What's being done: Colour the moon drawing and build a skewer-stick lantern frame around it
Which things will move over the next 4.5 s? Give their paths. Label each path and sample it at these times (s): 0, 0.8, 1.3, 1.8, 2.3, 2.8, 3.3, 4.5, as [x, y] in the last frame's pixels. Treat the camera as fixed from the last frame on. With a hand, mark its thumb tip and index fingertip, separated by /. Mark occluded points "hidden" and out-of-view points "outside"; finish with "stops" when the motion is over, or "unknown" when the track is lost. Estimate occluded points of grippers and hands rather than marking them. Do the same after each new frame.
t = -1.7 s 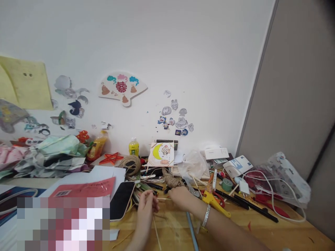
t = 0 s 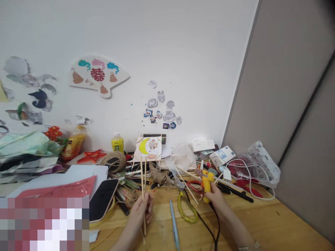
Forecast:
bunch of wooden skewer sticks: [144, 192] [139, 187] [138, 184] [137, 187] [136, 187] [156, 189] [154, 194] [158, 199]
yellow hot glue gun: [206, 189] [209, 183] [211, 187] stops
wooden skewer stick: hidden hidden hidden [176, 151] [181, 147] [158, 184] hidden hidden
left hand: [151, 192]/[152, 200] [144, 189]/[144, 188] [143, 189]/[145, 195] [142, 189]/[145, 198] [143, 189]/[147, 195] [157, 199]/[162, 195] [159, 201]/[161, 207] [159, 206]/[160, 214]

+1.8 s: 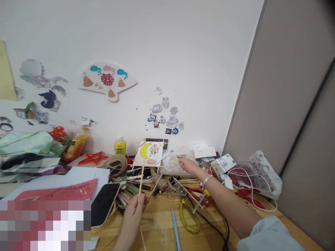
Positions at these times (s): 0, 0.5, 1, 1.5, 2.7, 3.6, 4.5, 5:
bunch of wooden skewer sticks: [140, 192] [140, 192] [160, 195] [158, 200] [161, 205] [153, 201] [159, 205] [158, 206]
wooden skewer stick: [178, 157] [185, 152] [163, 190] hidden hidden hidden hidden hidden
left hand: [146, 194]/[147, 204] [147, 194]/[150, 201] [161, 205]/[164, 201] [162, 207]/[163, 214] [163, 212]/[162, 221] [159, 208]/[160, 214] [163, 215]/[165, 229] [163, 213]/[166, 223]
right hand: [179, 168]/[179, 165] [185, 156]/[187, 161] [160, 183]/[158, 183] [164, 181]/[160, 183] [168, 178]/[168, 182] [176, 173]/[172, 169] [163, 183]/[154, 190] [167, 179]/[167, 186]

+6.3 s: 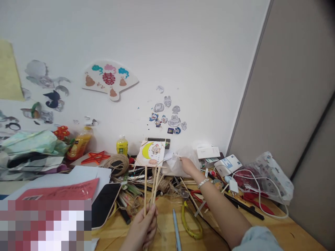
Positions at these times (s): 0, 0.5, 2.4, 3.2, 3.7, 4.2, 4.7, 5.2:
wooden skewer stick: hidden hidden hidden [185, 162] [195, 151] [189, 160] [165, 202] hidden
left hand: [155, 203]/[157, 215] [152, 203]/[155, 216] [153, 201]/[157, 215] [155, 202]/[157, 216] [154, 202]/[157, 216] [153, 201]/[156, 213] [152, 201]/[156, 195] [157, 205]/[160, 208]

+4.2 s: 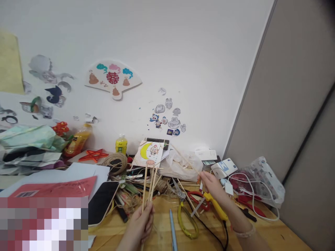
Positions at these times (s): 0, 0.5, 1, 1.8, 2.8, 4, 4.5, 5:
bunch of wooden skewer sticks: [147, 200] [144, 202] [149, 206] [161, 211] [170, 200] [181, 199] stops
wooden skewer stick: [187, 161] [163, 201] hidden hidden hidden hidden hidden hidden
left hand: [152, 200]/[154, 212] [151, 199]/[155, 195] [156, 204]/[159, 207] unknown
right hand: [200, 171]/[199, 180] [165, 215]/[162, 224] [155, 241]/[156, 249] [161, 192]/[154, 202] [195, 165]/[196, 174] [201, 161]/[205, 171] stops

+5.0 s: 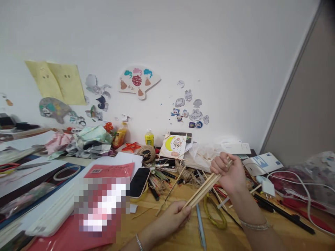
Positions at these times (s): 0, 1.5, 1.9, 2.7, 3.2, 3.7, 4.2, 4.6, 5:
bunch of wooden skewer sticks: [204, 188] [204, 192] [203, 193] [202, 192] [150, 166] [193, 181] [199, 184] [200, 185] [203, 187]
left hand: [192, 205]/[186, 218] [197, 213]/[191, 223] [195, 210]/[192, 225] [194, 210]/[191, 224] [159, 181]/[162, 197] [190, 204]/[185, 217] [191, 205]/[192, 217] [192, 206]/[191, 220] [194, 207]/[192, 219]
right hand: [225, 155]/[230, 165] [219, 157]/[224, 166] [217, 158]/[221, 168] [215, 157]/[218, 168] [187, 177]/[186, 180] [203, 157]/[203, 160] [208, 154]/[202, 157] [213, 149]/[207, 156] [219, 148]/[219, 160]

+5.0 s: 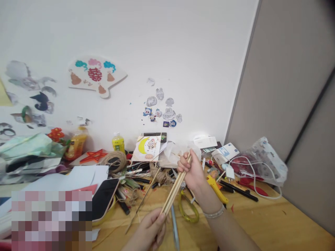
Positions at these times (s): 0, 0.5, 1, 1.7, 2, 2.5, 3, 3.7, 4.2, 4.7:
bunch of wooden skewer sticks: [175, 190] [170, 192] [160, 184] [155, 185] [155, 185] [155, 183] [157, 183] [157, 186] [156, 186] [155, 184]
left hand: [166, 213]/[167, 226] [167, 214]/[168, 225] [159, 204]/[161, 212] [155, 201]/[156, 213] [155, 202]/[158, 208] [155, 198]/[155, 210] [155, 201]/[159, 196] [157, 198]/[154, 214] [154, 198]/[153, 215] [153, 197]/[151, 213]
right hand: [187, 146]/[188, 159] [179, 152]/[175, 162] [157, 192]/[159, 193] [158, 182]/[159, 185] [161, 186]/[158, 184] [159, 180]/[157, 182] [159, 180]/[158, 188] [162, 174]/[160, 180] [155, 182]/[153, 185] [156, 179]/[154, 186]

